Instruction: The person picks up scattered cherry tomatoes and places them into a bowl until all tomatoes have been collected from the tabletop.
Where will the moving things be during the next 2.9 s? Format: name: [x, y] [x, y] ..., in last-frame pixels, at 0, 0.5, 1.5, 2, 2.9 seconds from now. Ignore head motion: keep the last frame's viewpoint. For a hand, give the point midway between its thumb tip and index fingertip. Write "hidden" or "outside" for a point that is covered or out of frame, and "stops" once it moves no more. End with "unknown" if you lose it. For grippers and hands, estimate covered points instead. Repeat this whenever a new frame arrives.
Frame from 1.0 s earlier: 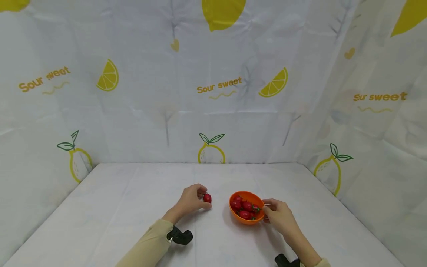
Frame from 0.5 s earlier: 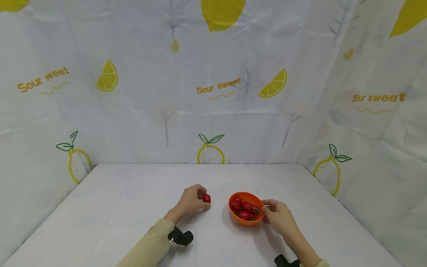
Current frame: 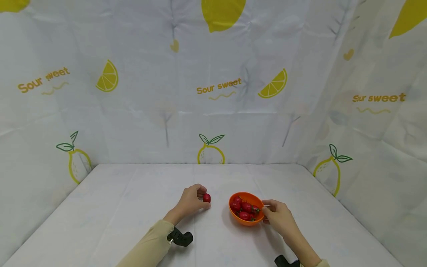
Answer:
red cherry tomato: [207, 198] [207, 197] [215, 192] [232, 194] [245, 198]
left hand: [214, 200] [215, 198] [223, 193] [240, 196] [240, 188]

